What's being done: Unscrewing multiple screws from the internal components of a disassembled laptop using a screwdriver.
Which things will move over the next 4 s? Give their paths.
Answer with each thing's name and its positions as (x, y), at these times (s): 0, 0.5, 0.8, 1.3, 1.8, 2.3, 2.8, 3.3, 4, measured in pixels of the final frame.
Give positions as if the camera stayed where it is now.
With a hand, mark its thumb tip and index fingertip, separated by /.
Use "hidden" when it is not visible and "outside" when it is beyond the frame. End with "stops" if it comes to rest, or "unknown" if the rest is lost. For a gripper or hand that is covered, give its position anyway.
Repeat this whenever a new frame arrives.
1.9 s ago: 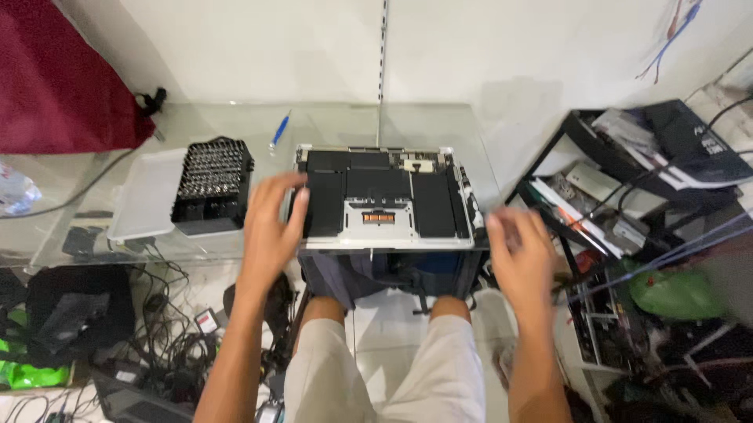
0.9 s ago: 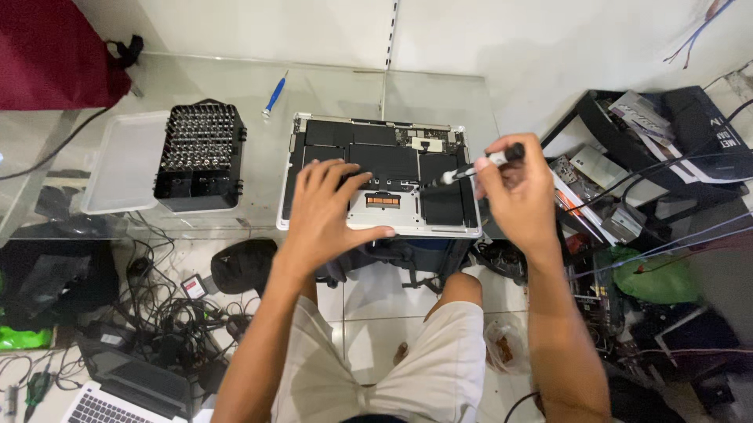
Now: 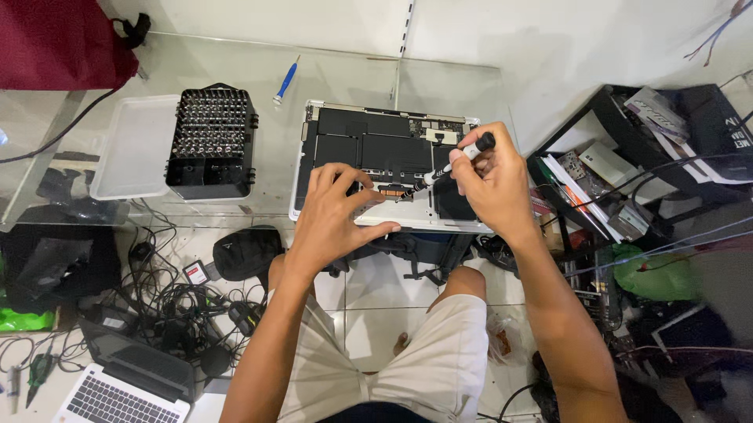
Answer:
black and white screwdriver: (449, 166) (422, 160) (417, 167) (413, 172) (411, 177) (413, 174) stops
left hand: (396, 226)/(382, 204) (394, 228)/(383, 204) (395, 227)/(384, 204) (397, 228)/(384, 206) (397, 229)/(384, 204) (397, 230)/(386, 205) (397, 222)/(393, 205) (393, 203)/(396, 200) (401, 205)/(396, 201)
right hand: (458, 154)/(465, 147) (419, 162)/(427, 145) (424, 167)/(422, 154) (415, 165)/(419, 162) (409, 162)/(417, 157) (411, 167)/(414, 156) (417, 172)/(403, 155) (392, 164)/(421, 154) (431, 180)/(409, 155)

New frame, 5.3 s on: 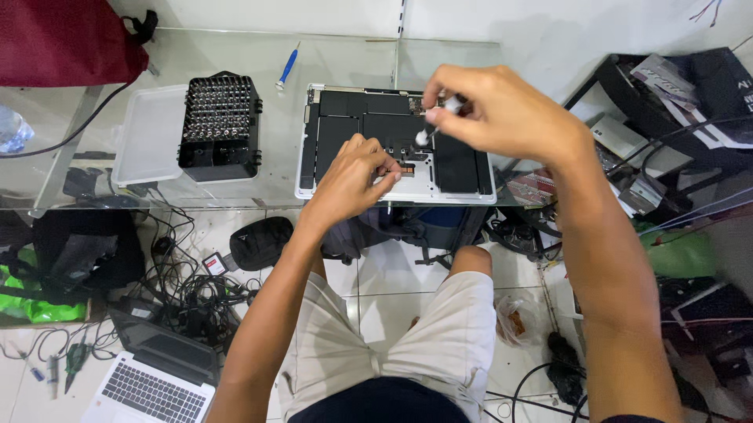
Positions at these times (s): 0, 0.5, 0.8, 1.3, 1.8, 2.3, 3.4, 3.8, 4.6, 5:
black and white screwdriver: (429, 128) (449, 119) (470, 118) (466, 129) (461, 128) (459, 129) (445, 128) stops
left hand: (399, 175)/(397, 175) (224, 146)/(224, 148) (247, 132)/(242, 134) (412, 154)/(446, 138) (411, 156)/(445, 139) (411, 157)/(443, 141) (410, 157)/(436, 139) (399, 146)/(425, 123) (332, 146)/(345, 112) (353, 135)/(346, 116)
right hand: (433, 117)/(433, 112) (469, 99)/(470, 93) (486, 106)/(486, 100) (480, 116)/(478, 112) (473, 116)/(473, 112) (469, 117)/(469, 111) (445, 115)/(451, 111) (435, 126)/(449, 102) (455, 118)/(442, 102) (431, 118)/(447, 98)

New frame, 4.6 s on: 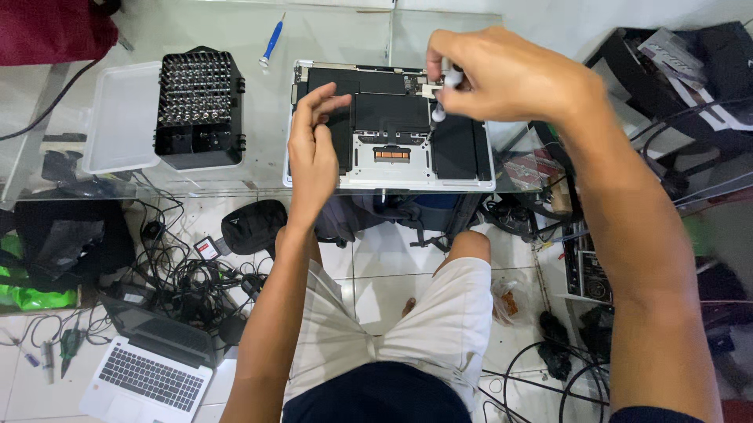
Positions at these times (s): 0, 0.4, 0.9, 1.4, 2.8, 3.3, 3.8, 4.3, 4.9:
black and white screwdriver: (441, 108) (443, 108) (446, 105) (449, 104) (455, 100) (495, 80) (490, 99) (474, 122) (467, 131)
left hand: (319, 128)/(332, 90) (342, 115)/(334, 95) (336, 117)/(347, 102) (385, 136)/(391, 122) (424, 144)/(417, 139) (289, 107)/(275, 109) (197, 130)/(196, 130) (203, 131)/(198, 132) (201, 128)/(200, 124)
right hand: (453, 97)/(439, 79) (426, 97)/(444, 74) (456, 101)/(448, 74) (469, 105)/(450, 76) (463, 87)/(464, 81) (515, 60)/(519, 59) (502, 82)/(508, 80) (484, 105)/(487, 106) (473, 114)/(478, 114)

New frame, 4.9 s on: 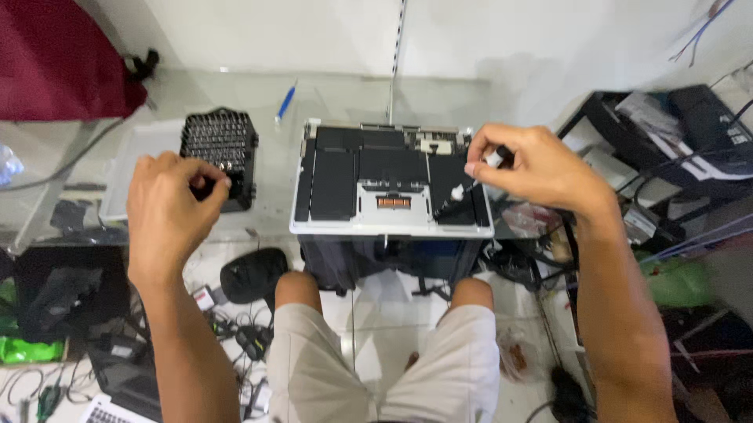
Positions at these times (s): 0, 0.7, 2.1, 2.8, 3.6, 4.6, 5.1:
black and white screwdriver: (466, 186) (463, 185) (448, 192) stops
left hand: (221, 182)/(220, 179) (416, 205)/(429, 197) (403, 194)/(424, 183) (414, 215)/(421, 218) (415, 218)/(417, 223) (425, 226)/(419, 222) (426, 226)/(418, 224)
right hand: (471, 170)/(475, 170) (472, 172)/(480, 164) (452, 193)/(446, 175) (452, 190)/(449, 174) (444, 172)/(450, 172) (453, 190)/(443, 171) (453, 174)/(456, 170)

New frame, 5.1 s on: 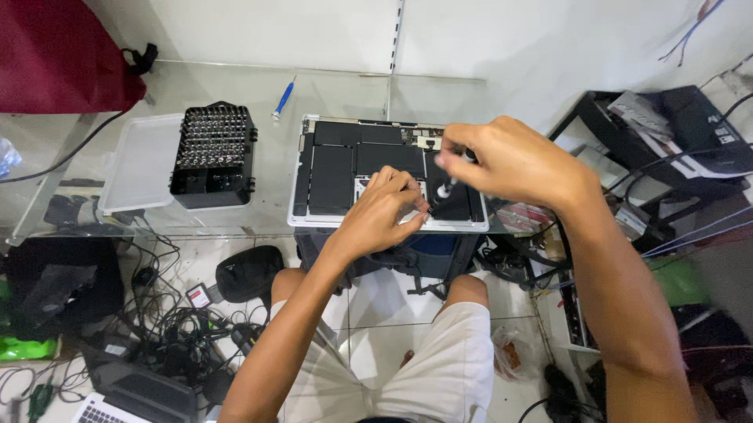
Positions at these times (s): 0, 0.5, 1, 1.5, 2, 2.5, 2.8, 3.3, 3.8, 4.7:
black and white screwdriver: (448, 184) (450, 182) (467, 159) (466, 164) (459, 160) (457, 161) (448, 156) (438, 159) stops
left hand: (422, 219)/(415, 217) (423, 220)/(416, 215) (393, 191)/(390, 194) (211, 169)/(205, 168) (218, 175)/(213, 175) (219, 174)/(214, 171) (221, 175)/(215, 172) (380, 166)/(386, 159) (424, 178)/(432, 164) (433, 182)/(425, 173)
right hand: (449, 166)/(453, 163) (458, 181)/(453, 161) (480, 154)/(482, 138) (473, 158)/(475, 152) (468, 153)/(471, 148) (467, 154)/(472, 150) (459, 150)/(455, 141) (438, 148)/(445, 146) (423, 150)/(433, 144) (434, 141)/(438, 139)

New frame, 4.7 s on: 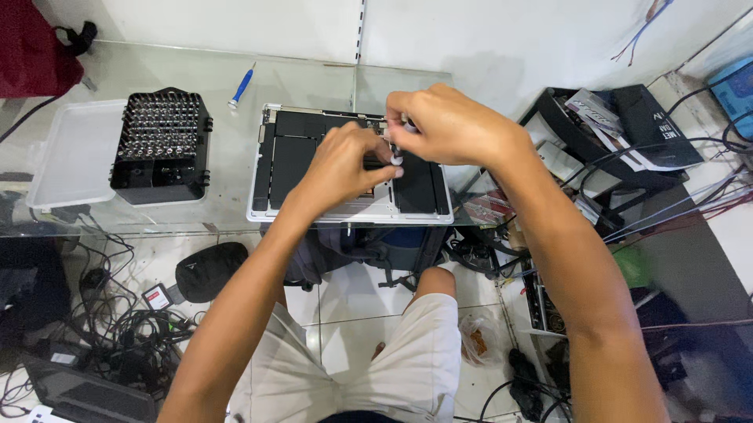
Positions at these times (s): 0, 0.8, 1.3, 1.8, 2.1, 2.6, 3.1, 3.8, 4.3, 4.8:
black and white screwdriver: (399, 153) (396, 150) (398, 149) (399, 146) (401, 148) (401, 149) (402, 146) (396, 126) (412, 121) (376, 148)
left hand: (396, 176)/(388, 166) (358, 221)/(352, 198) (356, 220)/(352, 197) (357, 221)/(351, 198) (355, 221)/(351, 197) (357, 220)/(351, 198) (356, 221)/(350, 198) (341, 177)/(345, 174) (152, 163)/(154, 166) (177, 157)/(164, 162)
right hand: (394, 133)/(399, 131) (401, 144)/(397, 132) (399, 126)/(403, 128) (392, 137)/(400, 124) (392, 137)/(405, 127) (405, 145)/(401, 123) (407, 134)/(406, 130) (409, 100)/(415, 102) (431, 103)/(436, 97) (390, 134)/(392, 131)

